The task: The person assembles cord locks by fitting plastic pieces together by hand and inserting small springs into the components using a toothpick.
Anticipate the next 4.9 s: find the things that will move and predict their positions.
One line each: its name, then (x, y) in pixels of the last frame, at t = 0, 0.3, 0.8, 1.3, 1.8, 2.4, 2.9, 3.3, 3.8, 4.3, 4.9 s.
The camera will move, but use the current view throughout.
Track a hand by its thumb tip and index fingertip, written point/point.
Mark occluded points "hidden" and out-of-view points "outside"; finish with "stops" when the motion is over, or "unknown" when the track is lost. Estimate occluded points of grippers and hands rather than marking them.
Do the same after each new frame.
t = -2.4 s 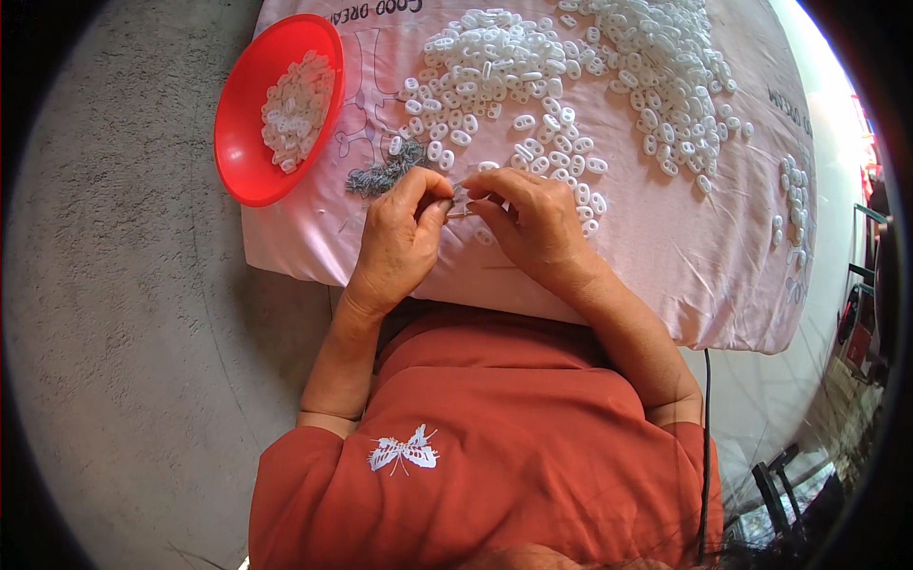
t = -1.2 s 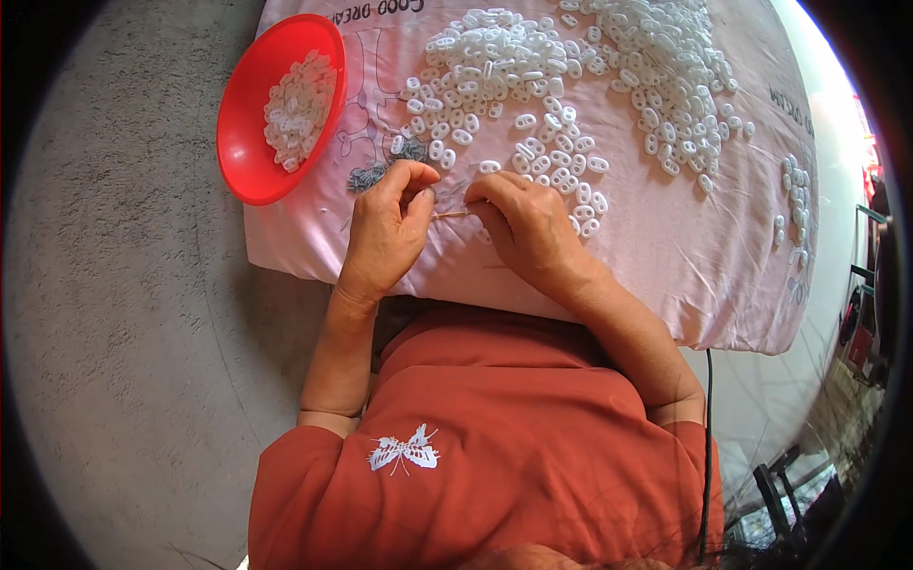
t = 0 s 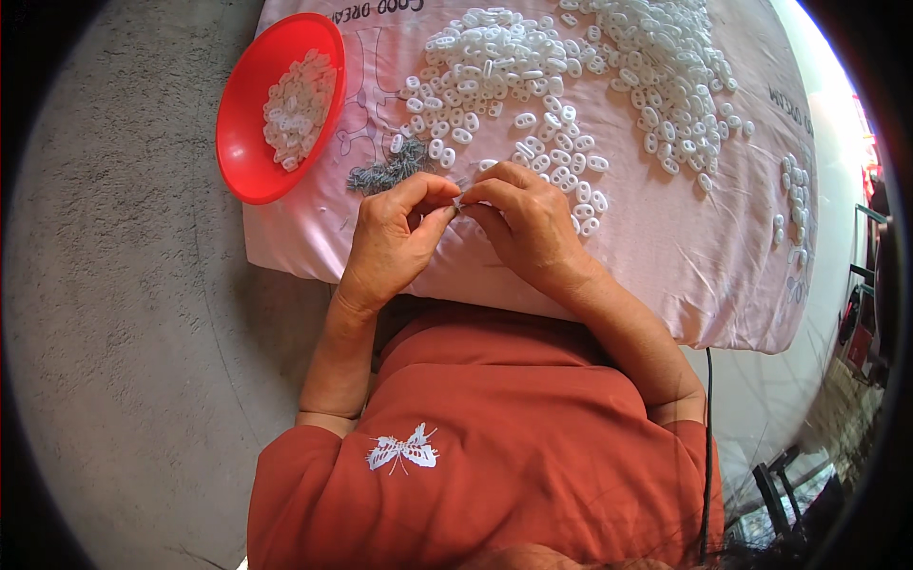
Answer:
small metal spring: (458, 202) (461, 202) (462, 200) (465, 202) (467, 204) (467, 201) (466, 200) (483, 170) (475, 181) (465, 194) (470, 174)
left hand: (448, 209)/(453, 193) (451, 209)/(459, 191) (451, 207)/(458, 176) (456, 214)/(467, 179) (458, 209)/(462, 204) (461, 207)/(462, 206) (459, 205)/(463, 196) (429, 190)/(432, 182) (459, 214)/(455, 207) (446, 205)/(444, 202) (433, 210)/(435, 205)
right hand: (472, 210)/(473, 197) (475, 207)/(475, 198) (474, 207)/(472, 195) (474, 205)/(475, 195) (476, 199)/(476, 191) (473, 197)/(467, 195) (471, 200)/(470, 189) (492, 179)/(483, 169) (489, 185)/(484, 177) (484, 195)/(477, 188) (489, 187)/(479, 176)

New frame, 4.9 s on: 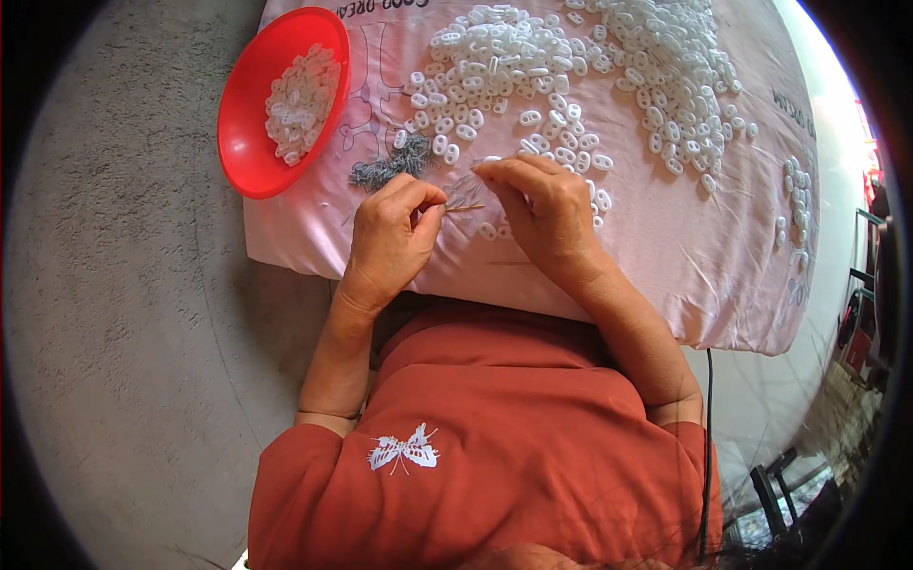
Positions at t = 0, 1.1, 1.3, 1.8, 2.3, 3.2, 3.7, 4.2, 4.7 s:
left hand: (435, 206)/(437, 201) (397, 201)/(402, 193) (401, 202)/(406, 196) (401, 210)/(406, 204) (411, 206)/(415, 204) (411, 200)/(409, 196) (407, 199)/(407, 193) (406, 200)/(408, 193) (407, 191)/(412, 181)

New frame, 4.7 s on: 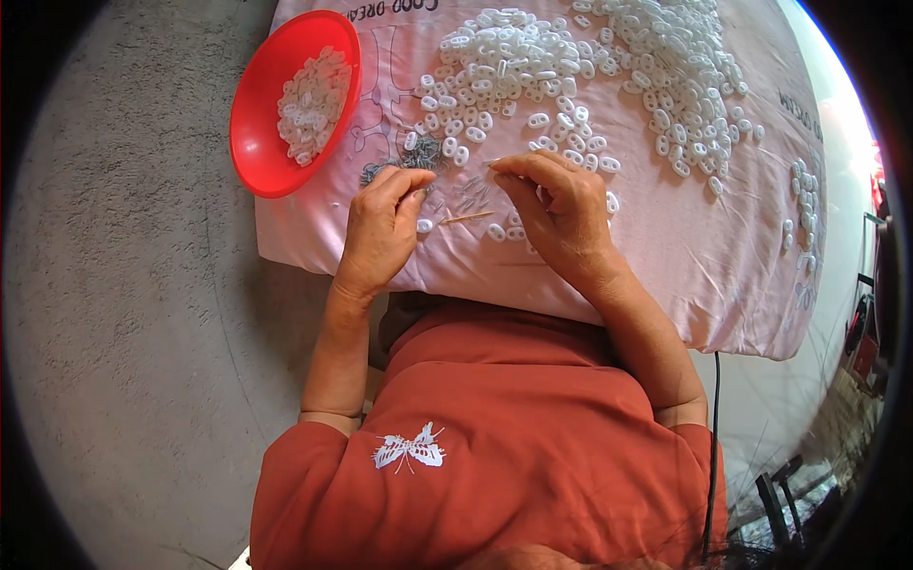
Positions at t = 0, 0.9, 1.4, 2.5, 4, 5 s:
left hand: (418, 192)/(423, 182) (429, 195)/(434, 187) (438, 193)/(447, 180) (458, 193)/(465, 186) (417, 196)/(423, 185) (415, 198)/(423, 191)

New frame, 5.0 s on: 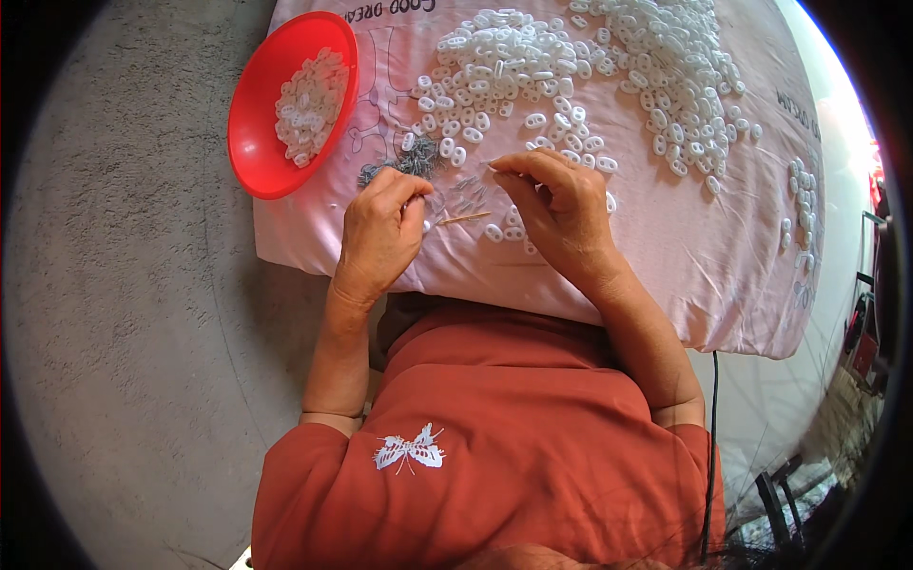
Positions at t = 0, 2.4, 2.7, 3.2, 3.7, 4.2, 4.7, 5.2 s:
left hand: (413, 199)/(421, 191) (421, 191)/(433, 183) (417, 193)/(431, 184) (414, 193)/(426, 186) (413, 196)/(426, 190) (420, 184)/(433, 168) (425, 183)/(440, 172) (436, 183)/(447, 172)

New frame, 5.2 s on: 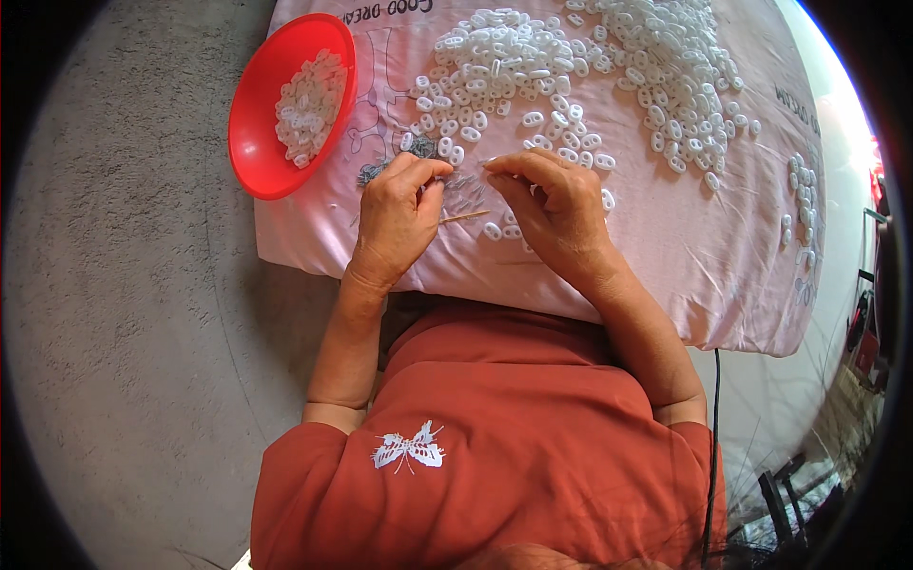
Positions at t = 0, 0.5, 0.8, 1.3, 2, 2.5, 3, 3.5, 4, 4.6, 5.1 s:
left hand: (435, 182)/(446, 172) (428, 181)/(441, 172) (442, 178)/(450, 171) (451, 175)/(449, 170) (451, 176)/(452, 171) (433, 171)/(438, 168) (397, 184)/(402, 176) (400, 206)/(409, 199) (397, 206)/(404, 200) (403, 204)/(404, 200) (404, 200)/(410, 182)
right hand: (500, 181)/(494, 166) (499, 180)/(494, 167) (499, 179)/(494, 166) (499, 180)/(496, 166) (495, 185)/(493, 174) (500, 179)/(496, 169) (520, 161)/(513, 151) (594, 131)/(583, 113) (618, 101)/(605, 84) (591, 91)/(586, 75) (589, 100)/(581, 84)

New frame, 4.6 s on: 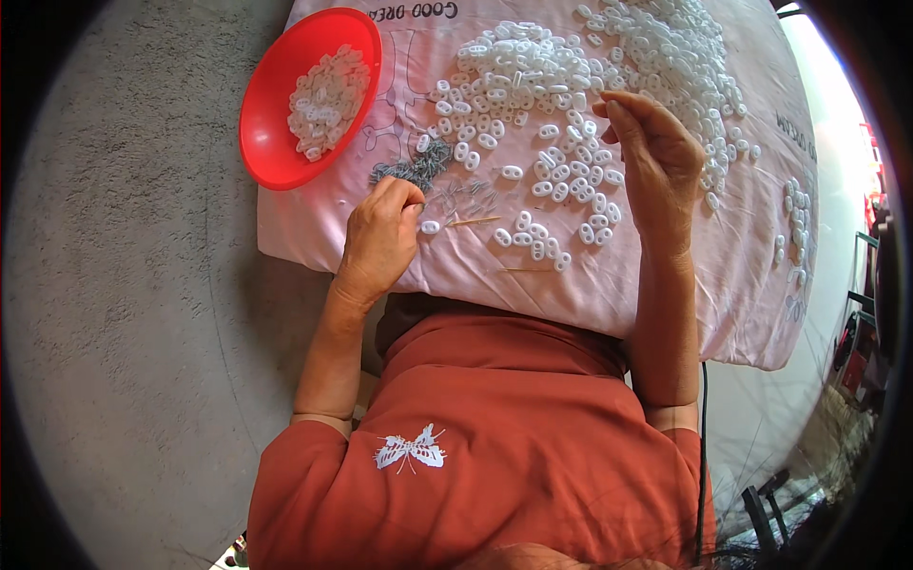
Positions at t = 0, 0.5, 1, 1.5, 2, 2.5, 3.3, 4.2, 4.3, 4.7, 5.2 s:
small tangle of metal springs: hidden hidden (447, 200) (471, 215) (468, 208) (468, 205) (470, 202) (473, 203) (472, 203) (473, 202) (475, 197)
left hand: (413, 206)/(414, 202) (414, 202)/(422, 184) (442, 210)/(446, 187) (461, 218)/(467, 193) (459, 214)/(462, 185) (458, 211)/(461, 185) (459, 209)/(469, 184) stops
right hand: (607, 110)/(603, 94) (604, 118)/(597, 102) (487, 203)/(484, 191) (481, 212)/(477, 207) (477, 212)/(475, 218) (481, 209)/(478, 215) (480, 206)/(484, 205) (477, 207)/(471, 216) (475, 207)/(470, 214) (473, 208)/(470, 215) (476, 205)/(475, 208)

